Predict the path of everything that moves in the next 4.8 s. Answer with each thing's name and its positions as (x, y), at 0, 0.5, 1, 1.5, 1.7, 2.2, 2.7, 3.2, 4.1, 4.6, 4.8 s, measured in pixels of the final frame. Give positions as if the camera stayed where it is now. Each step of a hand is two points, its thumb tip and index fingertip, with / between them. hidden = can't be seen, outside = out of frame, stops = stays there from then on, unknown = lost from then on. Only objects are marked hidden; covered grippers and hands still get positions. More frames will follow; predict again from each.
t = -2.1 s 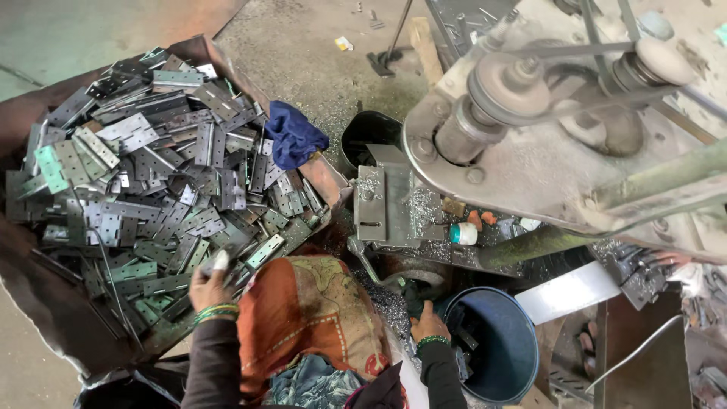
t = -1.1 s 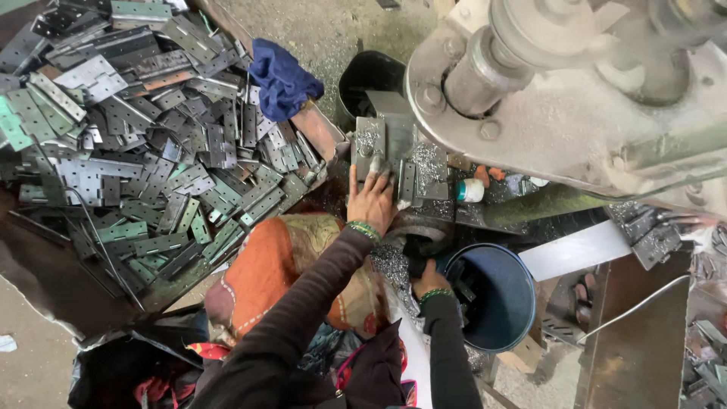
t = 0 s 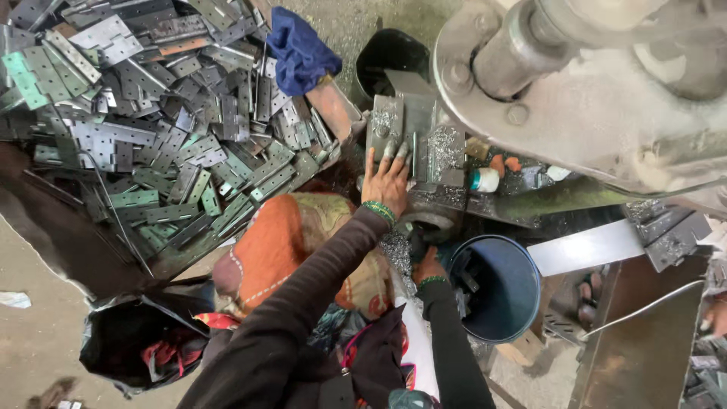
steel butt hinge: (415, 157) (414, 140) (412, 133) (416, 122) (417, 119) (414, 181) (410, 160) (410, 164) (410, 156) (411, 151) (414, 144)
cloth-wrapped machine lever handle: (418, 249) (417, 244) (413, 248) (414, 251) (414, 250) (426, 239) (422, 239) (421, 238) (426, 235) (427, 239) (416, 247)
left hand: (402, 185)/(404, 162) (404, 168)/(406, 142) (408, 157)/(405, 132) (409, 146)/(408, 127) (404, 142)/(405, 128) (393, 198)/(405, 173) (409, 166)/(410, 149) (404, 191)/(400, 156) (403, 177)/(402, 158) (400, 175)/(404, 152) (405, 165)/(407, 145)

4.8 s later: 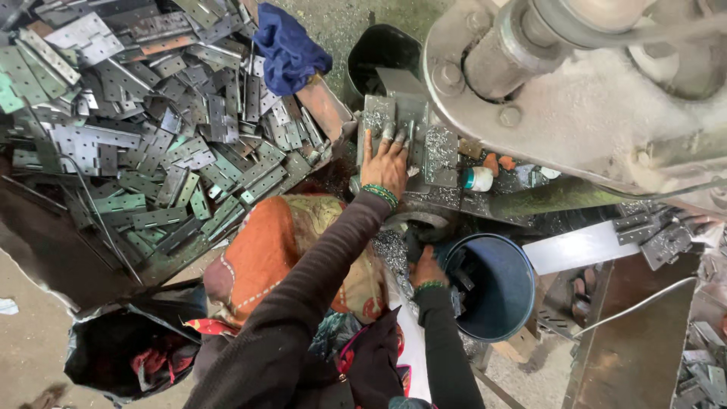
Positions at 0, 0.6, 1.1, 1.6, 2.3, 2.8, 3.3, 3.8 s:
steel butt hinge: (411, 143) (411, 130) (411, 130) (411, 129) (411, 118) (414, 75) hidden hidden
cloth-wrapped machine lever handle: (413, 245) (412, 246) (420, 244) (424, 233) (413, 247) (423, 238) stops
left hand: (402, 165)/(404, 144) (401, 159)/(404, 137) (401, 156)/(403, 135) (401, 153)/(402, 135) (408, 142)/(406, 127) (412, 140)/(417, 110) (245, 177)/(220, 160) (197, 177)/(159, 159)
right hand: (413, 263)/(433, 243) (410, 264)/(432, 241) (415, 266)/(435, 245) (429, 263)/(442, 245) (409, 265)/(431, 242) (425, 261)/(441, 242) (424, 253)/(440, 236) (421, 254)/(438, 237)

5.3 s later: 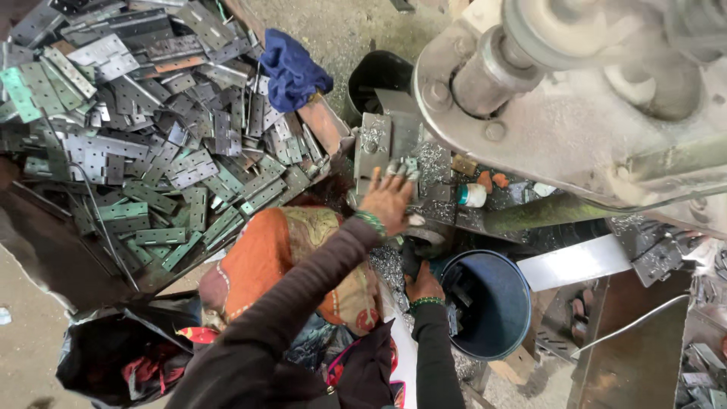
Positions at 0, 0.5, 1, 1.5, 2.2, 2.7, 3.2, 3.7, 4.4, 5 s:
steel butt hinge: (403, 173) (402, 210) (412, 167) (378, 181) (384, 174) (377, 188) (388, 212) (369, 192) (376, 183) (363, 182)
left hand: (410, 216)/(409, 178) (382, 232)/(407, 210) (393, 208)/(401, 197) (374, 224)/(378, 184) (361, 200)/(364, 195) (357, 206)/(351, 199) (363, 218)/(357, 208) (353, 209)/(351, 205) (356, 203)/(354, 205) (356, 199)/(350, 202)

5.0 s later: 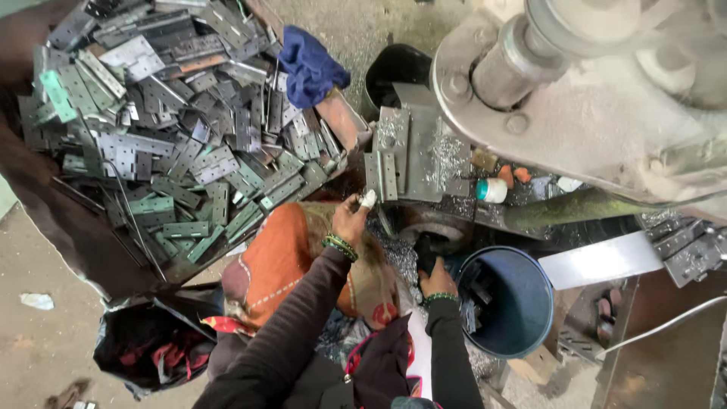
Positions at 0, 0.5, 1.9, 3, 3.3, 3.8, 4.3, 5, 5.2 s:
steel butt hinge: (382, 177) (417, 175) (423, 157) (426, 134) (425, 131) (426, 181) (426, 203) (423, 168) (422, 166)
cloth-wrapped machine lever handle: (426, 256) (425, 256) (436, 252) (439, 246) (427, 259) (437, 246) (435, 243) (435, 249) (438, 243)
left hand: (375, 194)/(369, 198) (408, 199)/(402, 197) (422, 181)/(417, 159) (420, 161)/(419, 139) (423, 163)/(422, 136) (411, 214)/(418, 182) (407, 198)/(418, 193) (417, 207)/(417, 176) (415, 193)/(412, 168)
right hand: (418, 270)/(438, 252) (418, 268)/(441, 250) (434, 277)/(453, 260) (440, 275)/(455, 259) (420, 273)/(443, 253) (437, 265)/(453, 253) (433, 267)/(450, 252) (431, 268)/(450, 252) (440, 269)/(457, 255)

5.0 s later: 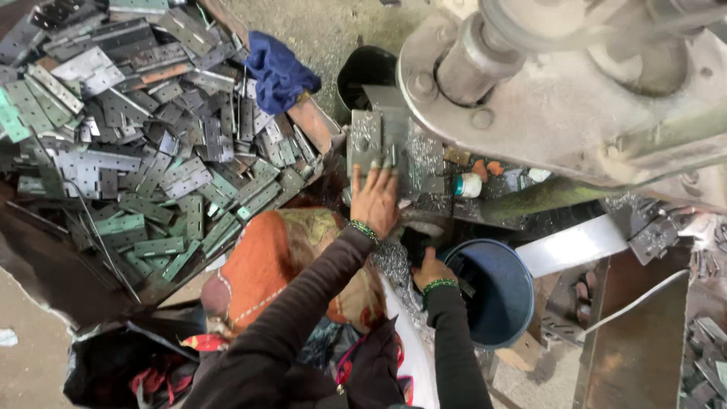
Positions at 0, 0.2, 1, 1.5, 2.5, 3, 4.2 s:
steel butt hinge: (396, 168) (395, 167) (398, 155) stops
left hand: (394, 208)/(391, 176) (391, 194)/(386, 169) (393, 179)/(390, 156) (391, 186)/(392, 163) (393, 183)/(393, 162) stops
right hand: (413, 267)/(430, 249) (421, 266)/(437, 252) (411, 274)/(429, 252) (423, 273)/(438, 253) (427, 272)/(439, 256) (420, 272)/(431, 249) (416, 278)/(429, 253)

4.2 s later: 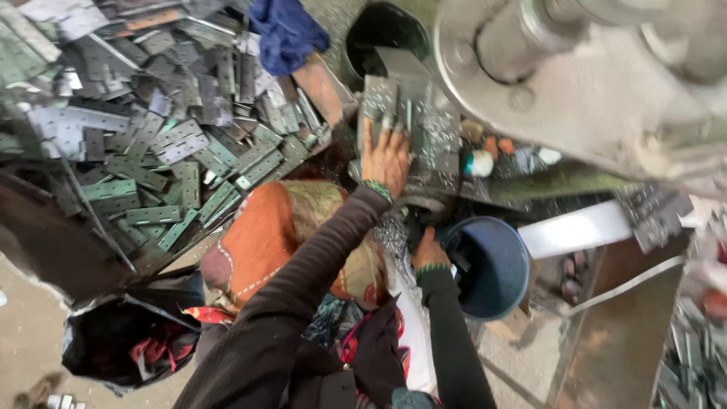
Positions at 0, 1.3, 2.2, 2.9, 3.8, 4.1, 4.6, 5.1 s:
steel butt hinge: (409, 122) (410, 128) (413, 127) (410, 125) (411, 108) (412, 100) (414, 87) hidden
cloth-wrapped machine lever handle: (415, 228) (424, 214) (414, 230) (409, 232) (422, 215) (409, 227) (432, 209) (426, 219)
left hand: (404, 154)/(403, 134) (406, 153)/(403, 128) (410, 160)/(407, 132) (410, 155)/(402, 134) (399, 132)/(401, 116) (400, 126)/(405, 109) (418, 134)/(414, 110) (278, 150)/(267, 138)
right hand: (415, 251)/(430, 227) (434, 238)/(446, 218) (420, 250)/(430, 228) (405, 250)/(421, 229) (430, 242)/(440, 225) (405, 249)/(416, 232) (434, 229)/(447, 206) (428, 238)/(440, 219)

